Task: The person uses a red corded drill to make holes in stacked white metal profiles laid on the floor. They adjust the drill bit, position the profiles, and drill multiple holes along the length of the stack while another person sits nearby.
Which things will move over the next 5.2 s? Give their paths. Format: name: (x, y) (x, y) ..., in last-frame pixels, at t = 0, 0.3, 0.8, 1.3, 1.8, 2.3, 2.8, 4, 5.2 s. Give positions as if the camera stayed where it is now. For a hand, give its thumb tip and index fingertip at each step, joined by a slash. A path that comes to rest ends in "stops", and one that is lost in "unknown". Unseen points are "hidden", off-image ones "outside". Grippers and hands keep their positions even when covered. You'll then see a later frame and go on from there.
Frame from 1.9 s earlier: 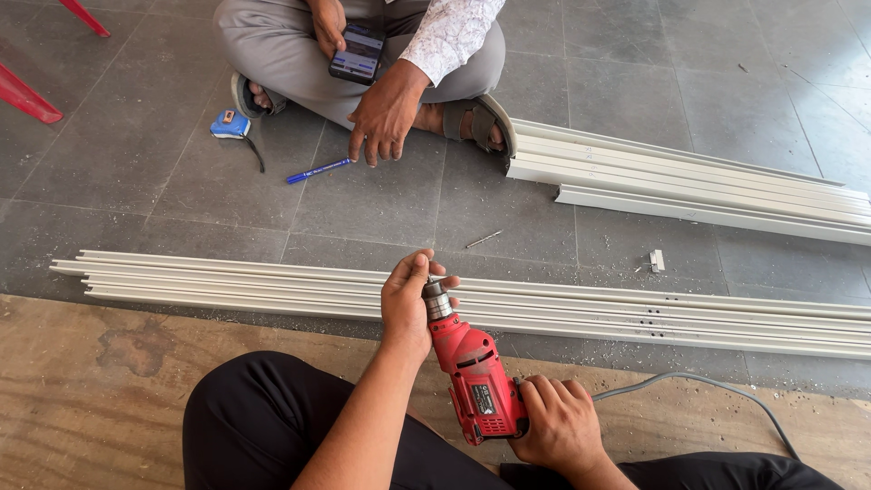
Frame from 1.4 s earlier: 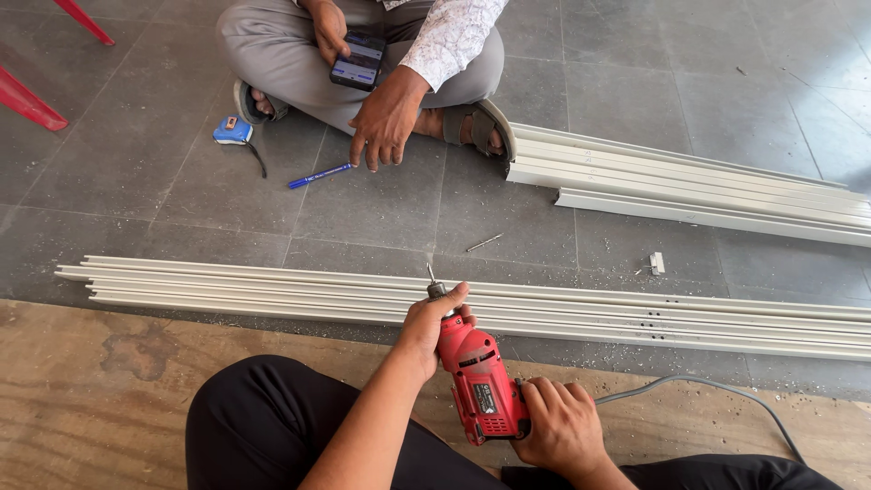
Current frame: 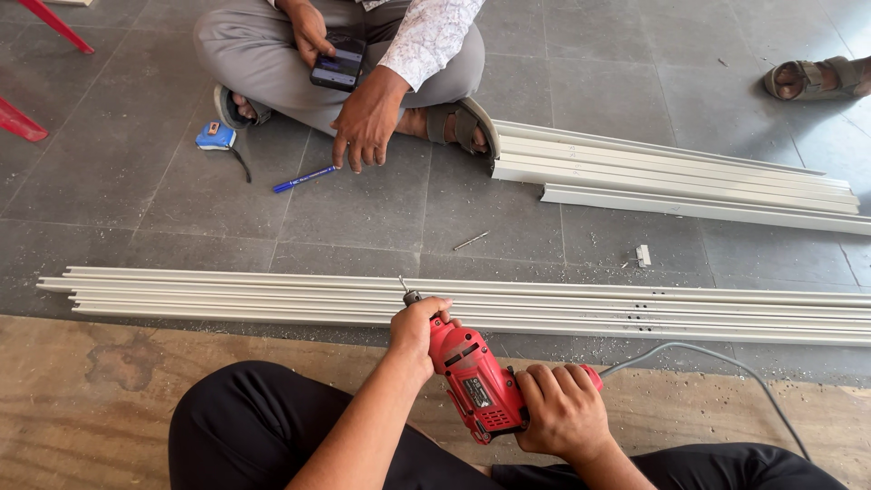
red corded drill: (474, 381) (479, 382) (487, 396) (548, 411) (556, 411) (556, 411) (556, 411) (556, 411) (563, 407)
stack of long white metal profiles: (483, 306) (483, 306) (483, 306) (483, 306) (495, 298) (608, 299) (676, 299) (708, 282) (720, 302)
left hand: (447, 301)/(439, 310) (449, 302)/(443, 312) (474, 326)/(469, 333) (458, 352)/(432, 298) (369, 319)/(384, 270) (461, 301)/(489, 242) (283, 249)/(253, 267) (451, 249)/(454, 243) (470, 314)/(465, 261)
right hand: (525, 408)/(526, 378) (533, 408)/(528, 376) (495, 446)/(510, 355) (523, 416)/(551, 370) (554, 335)/(560, 283) (691, 323)/(689, 270) (565, 326)/(556, 269) (614, 316)/(615, 255) (559, 471)/(562, 355)

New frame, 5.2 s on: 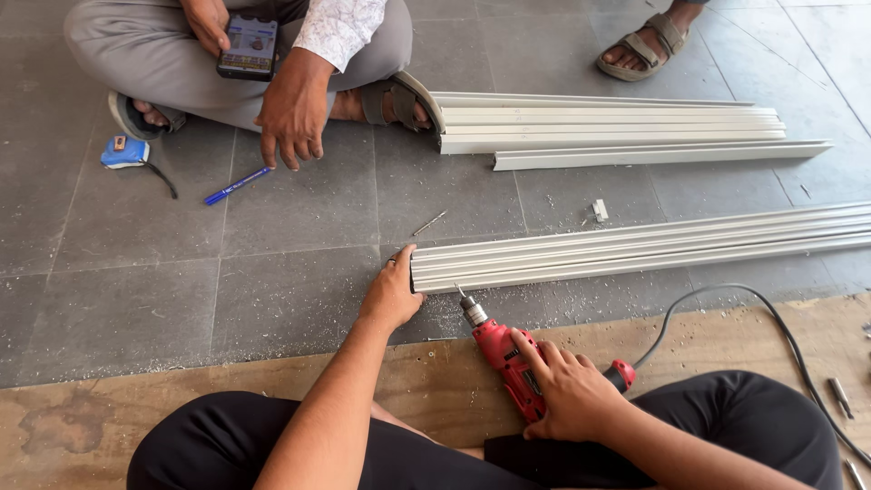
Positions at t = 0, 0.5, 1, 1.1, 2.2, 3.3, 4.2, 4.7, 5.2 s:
red corded drill: (524, 372) (562, 352) (531, 270) (516, 260) (459, 260) (450, 255) (443, 254) (439, 260) (482, 217)
stack of long white metal profiles: (653, 246) (643, 246) (671, 233) (670, 232) (600, 252) (598, 259) (590, 254) (715, 217) (630, 252)
right hand: (526, 436)/(516, 324) (559, 355)/(533, 311) (519, 291)/(499, 238) (503, 278)/(489, 229) (438, 284)/(439, 240) (438, 280)/(428, 239) (436, 271)/(421, 234) (439, 281)/(430, 248) (474, 229)/(457, 194)

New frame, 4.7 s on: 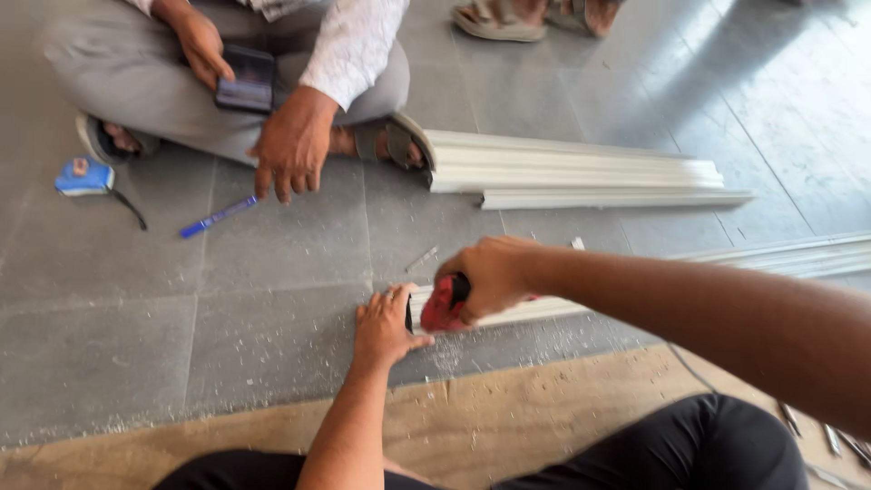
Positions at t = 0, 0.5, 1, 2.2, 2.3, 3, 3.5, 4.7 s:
red corded drill: (446, 304) (494, 261) (488, 276) (448, 291) (444, 287) (439, 281) (432, 292) (498, 277)
stack of long white metal profiles: (694, 265) (618, 294) (662, 267) (646, 272) (650, 269) (568, 303) (524, 308) (683, 270)
right hand: (467, 333)/(448, 295) (508, 282)/(481, 243) (502, 293)/(479, 260) (470, 314)/(453, 271) (473, 313)/(451, 272) (459, 303)/(449, 271) (453, 299)/(442, 284) (511, 295)/(490, 261)

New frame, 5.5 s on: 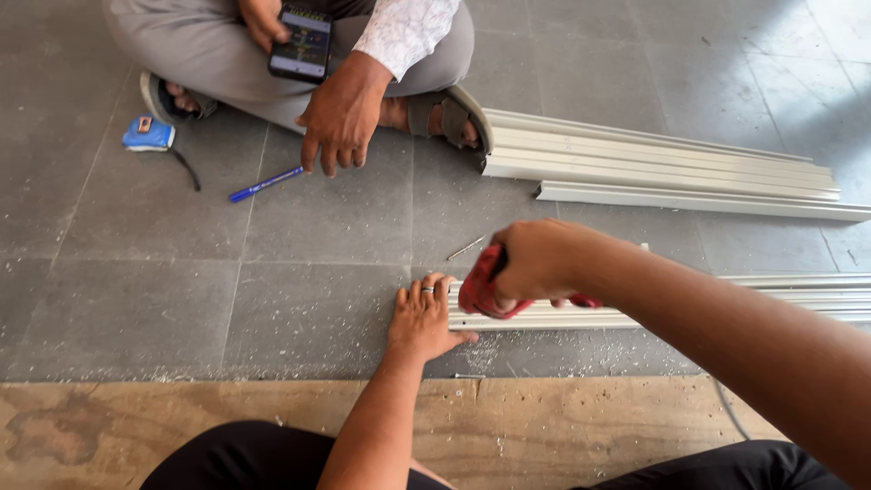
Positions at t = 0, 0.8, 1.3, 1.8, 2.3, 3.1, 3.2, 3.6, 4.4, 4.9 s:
red corded drill: (486, 284) (492, 287) (486, 291) (485, 286) (481, 291) (487, 279) (510, 258) (529, 261) (526, 264) (484, 271)
stack of long white metal profiles: (742, 293) (733, 292) (712, 292) (713, 290) (717, 290) (642, 309) (666, 300) (659, 306) (659, 310) (732, 283)
right hand: (507, 308)/(499, 274) (521, 312)/(502, 276) (514, 314)/(502, 278) (516, 316)/(500, 279) (522, 317)/(496, 279) (509, 311)/(491, 270) (525, 289)/(506, 249) (541, 281)/(521, 242) (536, 285)/(519, 243) (510, 301)/(496, 261)

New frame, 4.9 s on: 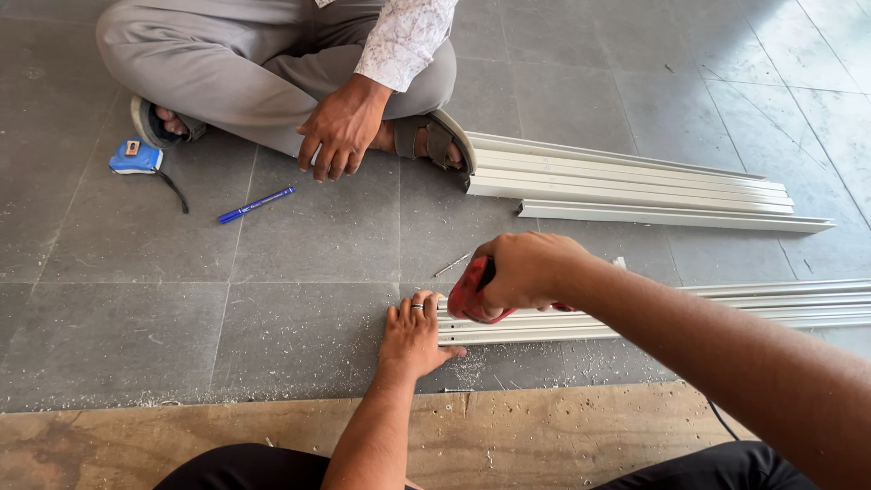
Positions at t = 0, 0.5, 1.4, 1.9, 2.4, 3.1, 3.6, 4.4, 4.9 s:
red corded drill: (474, 291) (472, 292) (504, 271) (516, 266) (515, 271) (480, 275) (475, 283) (557, 250) outside
stack of long white metal profiles: (708, 299) (726, 298) (639, 312) (639, 315) (641, 316) (617, 315) (615, 323) (691, 334) (867, 423)
left hand: (466, 359)/(432, 294) (466, 361)/(433, 295) (467, 359)/(433, 294) (467, 360)/(432, 293) (469, 359)/(435, 294) (467, 360)/(431, 295) (466, 359)/(434, 295) (463, 359)/(420, 279) (463, 348)/(414, 291)
right hand: (500, 320)/(485, 280) (515, 320)/(476, 282) (521, 298)/(500, 257) (530, 286)/(513, 246) (527, 288)/(513, 254) (502, 301)/(490, 264) (505, 312)/(478, 269) (558, 284)/(551, 227) (851, 342)/outside

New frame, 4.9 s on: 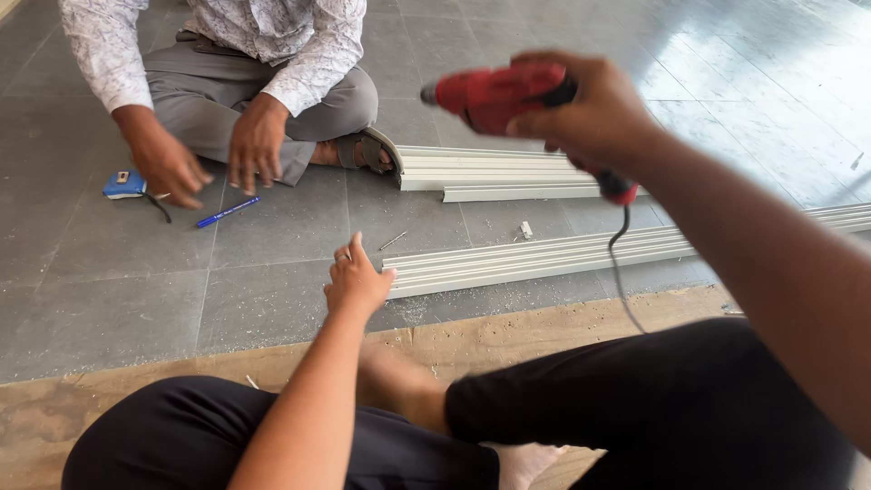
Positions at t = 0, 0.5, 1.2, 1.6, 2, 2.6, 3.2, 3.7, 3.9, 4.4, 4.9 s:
red corded drill: (514, 99) (433, 139) (437, 213) (429, 211) (378, 206) (376, 200) (376, 199) (376, 196) (375, 196) (389, 188) (447, 210)
stack of long white metal profiles: (633, 249) (428, 191) stops
left hand: (392, 273)/(352, 235) (332, 230)/(316, 216) (371, 264)/(379, 247) (372, 271)/(384, 255) (347, 208)/(373, 218) (360, 176)/(389, 179) (359, 177)/(390, 183) (357, 176)/(389, 185) (358, 177)/(390, 184) (358, 173)/(393, 177) (366, 242)/(371, 245)
right hand: (511, 137)/(512, 64) (431, 158)/(423, 127) (442, 221)/(442, 203) (432, 218)/(432, 203) (381, 217)/(394, 206) (379, 210)/(383, 198) (372, 206)/(375, 196) (373, 210)/(383, 200) (368, 210)/(381, 200) (385, 207)/(396, 193) (449, 223)/(448, 202)

